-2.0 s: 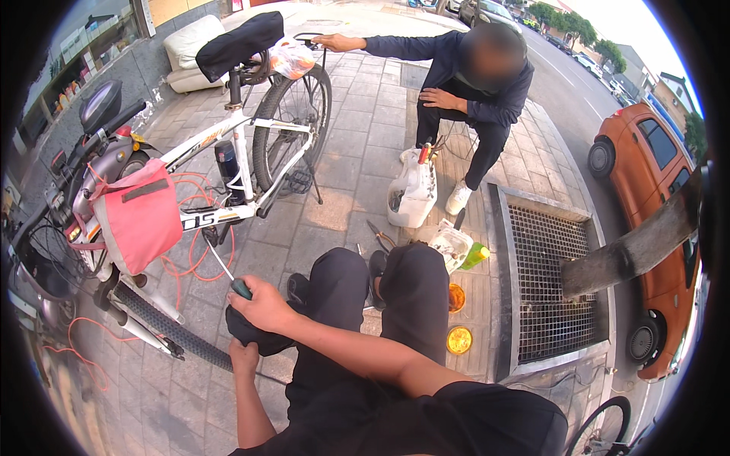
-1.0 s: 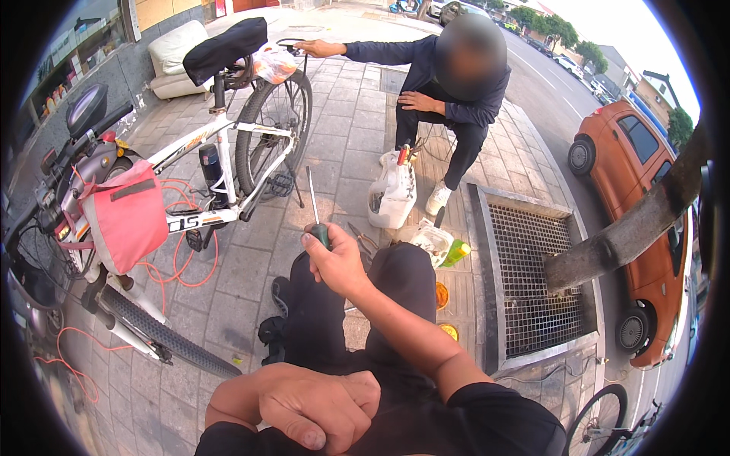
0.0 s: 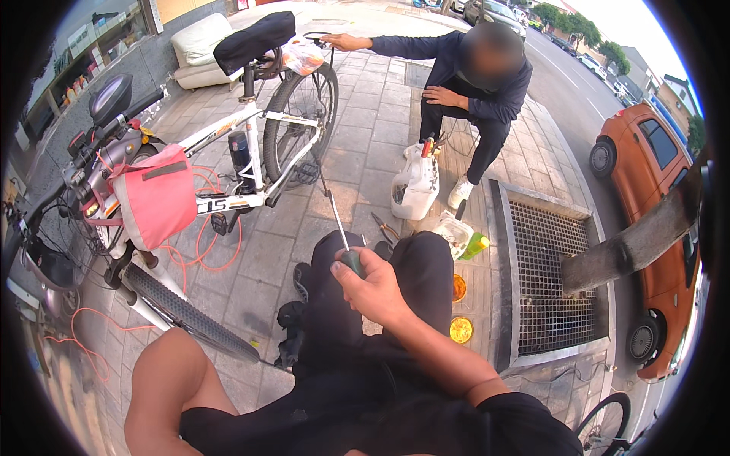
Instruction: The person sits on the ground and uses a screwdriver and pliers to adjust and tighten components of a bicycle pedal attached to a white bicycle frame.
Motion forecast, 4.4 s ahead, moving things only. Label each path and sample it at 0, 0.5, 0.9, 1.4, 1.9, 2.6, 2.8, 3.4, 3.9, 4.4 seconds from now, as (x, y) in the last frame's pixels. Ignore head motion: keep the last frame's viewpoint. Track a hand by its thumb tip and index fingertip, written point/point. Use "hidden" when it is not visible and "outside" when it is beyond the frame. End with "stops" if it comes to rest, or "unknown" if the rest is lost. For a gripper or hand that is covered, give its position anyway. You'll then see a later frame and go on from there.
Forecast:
green-handled screwdriver: (347, 247) (451, 250) (393, 172) (350, 184) (341, 187) (336, 190) stops
right hand: (334, 266)/(337, 262) (440, 269)/(441, 247) (403, 189)/(410, 176) (358, 182)/(362, 182) (352, 189)/(354, 187) (344, 194)/(348, 192) stops

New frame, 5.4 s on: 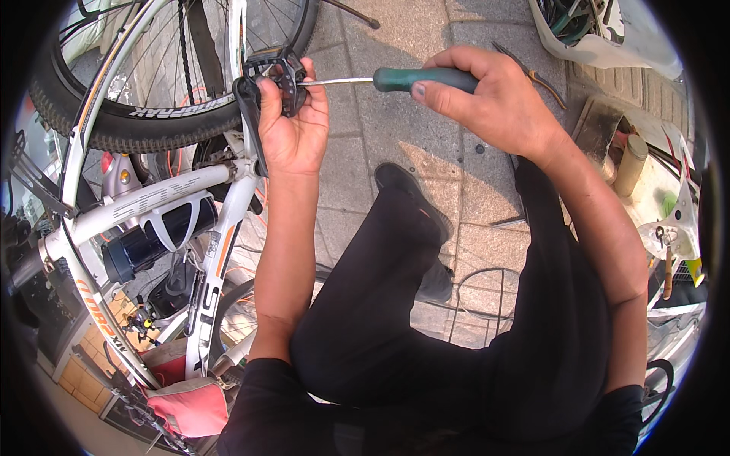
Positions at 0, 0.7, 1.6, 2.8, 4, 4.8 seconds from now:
green-handled screwdriver: (389, 80) (388, 72) (387, 68) (388, 71) (403, 69) (400, 80)
left hand: (254, 86)/(273, 67) (253, 85)/(275, 65) (254, 82)/(271, 68) (261, 109)/(302, 69) (254, 89)/(280, 61) (255, 88)/(284, 60)
right hand: (421, 95)/(431, 79) (426, 96)/(441, 65) (430, 94)/(442, 55) (422, 101)/(442, 61) (452, 70)/(457, 80) (428, 101)/(429, 80)

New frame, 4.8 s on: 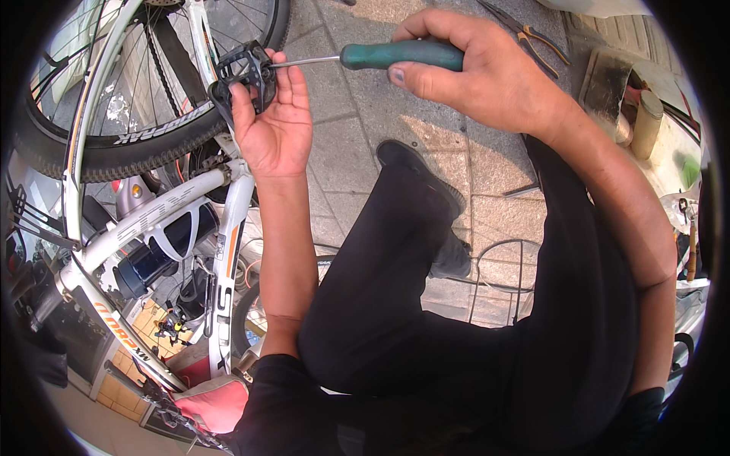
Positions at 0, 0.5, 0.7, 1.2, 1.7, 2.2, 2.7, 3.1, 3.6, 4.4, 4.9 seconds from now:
green-handled screwdriver: (365, 56) (363, 64) (362, 65) (364, 60) (362, 63) (355, 71) (359, 81) (361, 72) (360, 63) stops
left hand: (229, 92)/(253, 57) (226, 94)/(253, 60) (225, 93)/(252, 61) (224, 90)/(248, 63) (226, 88)/(247, 59) (211, 94)/(238, 62) (203, 111)/(225, 70) (206, 109)/(223, 72) (206, 108)/(223, 74) (207, 105)/(224, 72) (208, 102)/(221, 76)
right hand: (397, 74)/(400, 50) (399, 76)/(397, 61) (399, 57)/(402, 73) (404, 49)/(421, 84) (399, 86)/(402, 60) (391, 95)/(389, 72) (394, 100)/(390, 80) (399, 92)/(398, 77) (401, 86)/(395, 61) (400, 78)/(383, 39) (400, 75)/(389, 50)

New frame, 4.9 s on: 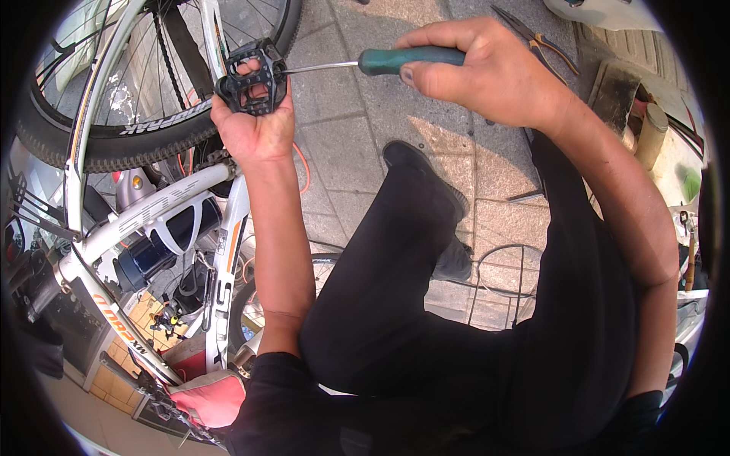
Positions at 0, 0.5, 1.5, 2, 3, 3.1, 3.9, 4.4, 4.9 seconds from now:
green-handled screwdriver: (378, 62) (376, 59) (375, 76) (368, 86) stops
right hand: (415, 77)/(404, 52) (399, 74)/(374, 39) (397, 97)/(385, 63) (404, 106)/(381, 74) (401, 110)/(389, 78) (399, 108)/(390, 85) (396, 109)/(387, 76) (402, 106)/(392, 81) (394, 104)/(391, 79)

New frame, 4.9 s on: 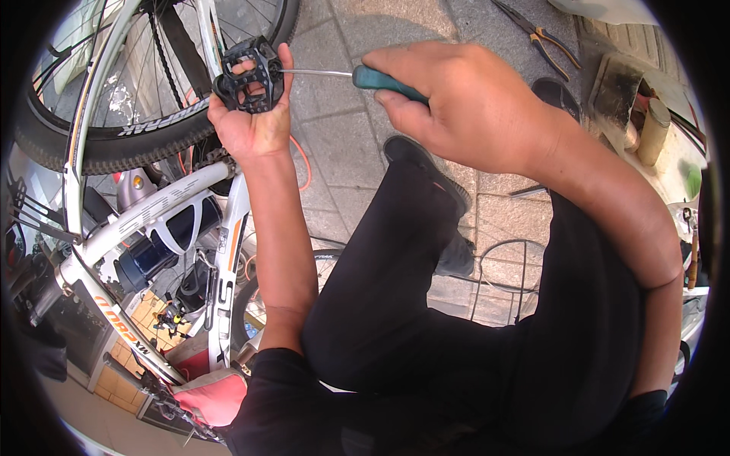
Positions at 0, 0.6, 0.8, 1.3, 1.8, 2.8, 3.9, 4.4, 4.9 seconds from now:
right hand: (392, 99)/(389, 73) (399, 100)/(380, 63) (403, 103)/(384, 68) (391, 97)/(389, 86) (403, 98)/(387, 63) (398, 97)/(395, 73) (409, 100)/(378, 63) (395, 86)/(387, 75) (403, 100)/(382, 65)

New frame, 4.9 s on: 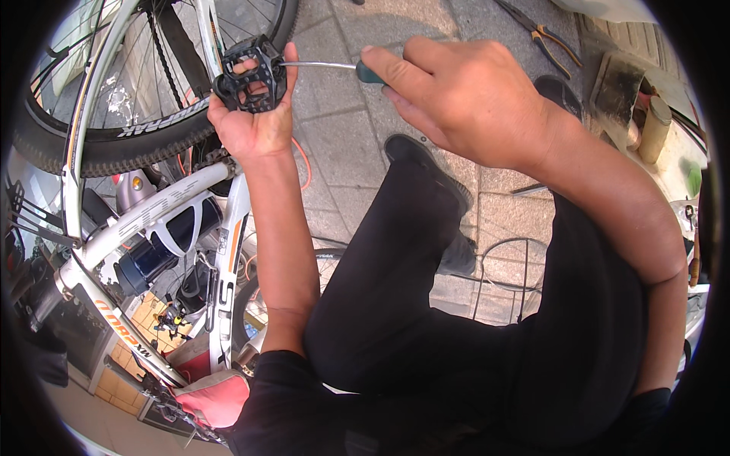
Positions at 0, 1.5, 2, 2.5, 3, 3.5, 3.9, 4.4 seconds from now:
right hand: (406, 99)/(386, 63) (396, 91)/(393, 75) (396, 96)/(398, 82) (400, 91)/(397, 68) (403, 98)/(400, 79) (396, 87)/(401, 80) (402, 95)/(382, 61) (399, 84)/(383, 69)

